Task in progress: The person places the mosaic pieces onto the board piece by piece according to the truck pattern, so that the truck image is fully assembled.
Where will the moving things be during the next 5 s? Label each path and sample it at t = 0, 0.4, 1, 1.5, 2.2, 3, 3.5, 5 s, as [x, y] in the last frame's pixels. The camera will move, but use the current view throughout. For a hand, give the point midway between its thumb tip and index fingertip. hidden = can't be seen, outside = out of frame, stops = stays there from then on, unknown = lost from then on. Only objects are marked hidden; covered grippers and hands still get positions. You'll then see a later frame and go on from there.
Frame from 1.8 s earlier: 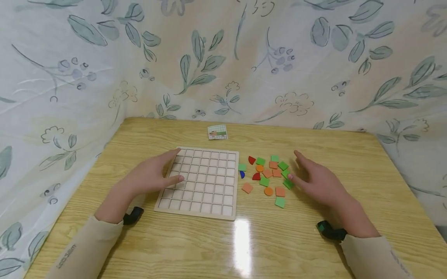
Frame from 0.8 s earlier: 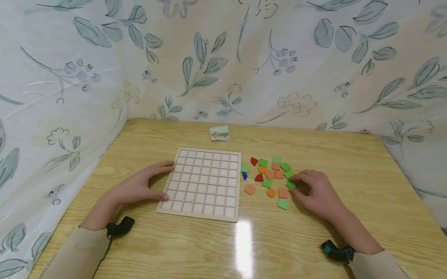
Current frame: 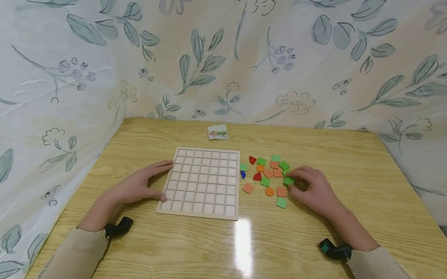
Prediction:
green square tile: [288, 181] [276, 179] [249, 178] [234, 178] stops
right hand: [290, 183] [276, 180] [249, 181] [235, 179] [234, 179] [235, 180] [243, 174] [290, 177]

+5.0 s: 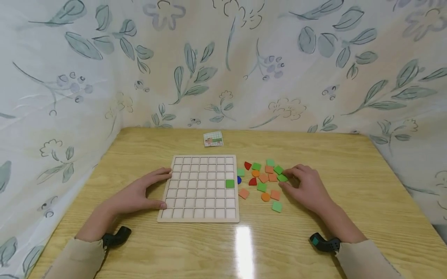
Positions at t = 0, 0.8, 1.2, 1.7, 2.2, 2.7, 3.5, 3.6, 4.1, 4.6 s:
green square tile: [282, 178] [282, 180] [270, 183] [252, 187] [235, 190] [230, 192] stops
right hand: [284, 180] [283, 183] [272, 186] [253, 192] [237, 195] [232, 195] [233, 189] [237, 185] [251, 172] [257, 167]

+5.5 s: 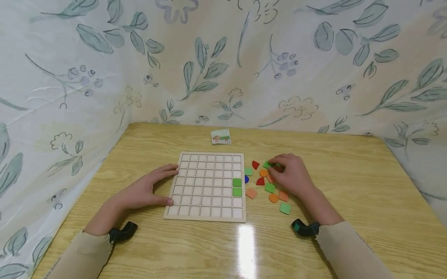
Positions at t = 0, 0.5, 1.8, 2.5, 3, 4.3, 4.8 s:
green square tile: [267, 165] [265, 165] [227, 181] stops
right hand: [270, 167] [268, 167] [229, 182] [229, 184] [229, 184] [261, 182] [270, 189]

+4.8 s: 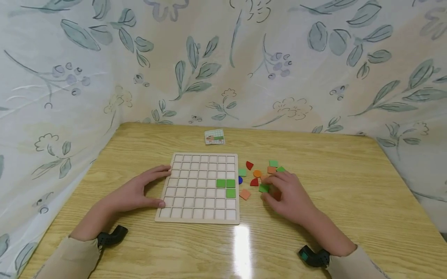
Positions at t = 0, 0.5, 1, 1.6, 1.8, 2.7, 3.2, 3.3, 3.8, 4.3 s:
green square tile: [264, 188] [265, 188] [263, 187] [260, 186] [253, 186] [220, 192] stops
right hand: [264, 191] [263, 191] [261, 190] [259, 189] [252, 188] [219, 194] [218, 195] [218, 195] [219, 195] [222, 192]

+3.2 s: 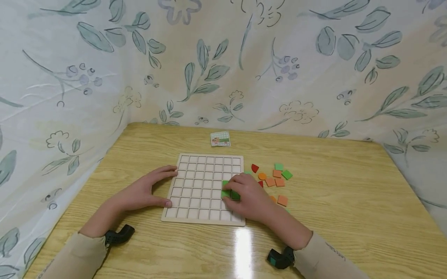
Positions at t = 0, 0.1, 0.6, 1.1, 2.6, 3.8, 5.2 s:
right hand: [224, 196] [224, 196] [225, 196] [228, 193] [272, 178] [288, 177] [290, 176]

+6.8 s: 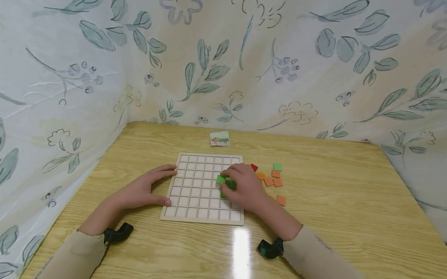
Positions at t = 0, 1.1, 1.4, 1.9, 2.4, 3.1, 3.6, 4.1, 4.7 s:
light green square tile: [247, 174] [247, 174] [247, 174] [247, 174] [247, 174] [247, 174] [248, 174] [248, 174] [233, 181]
right hand: [223, 181] [217, 184] [218, 184] [219, 183] [232, 177] [247, 173] [248, 176] [248, 175] [234, 183]

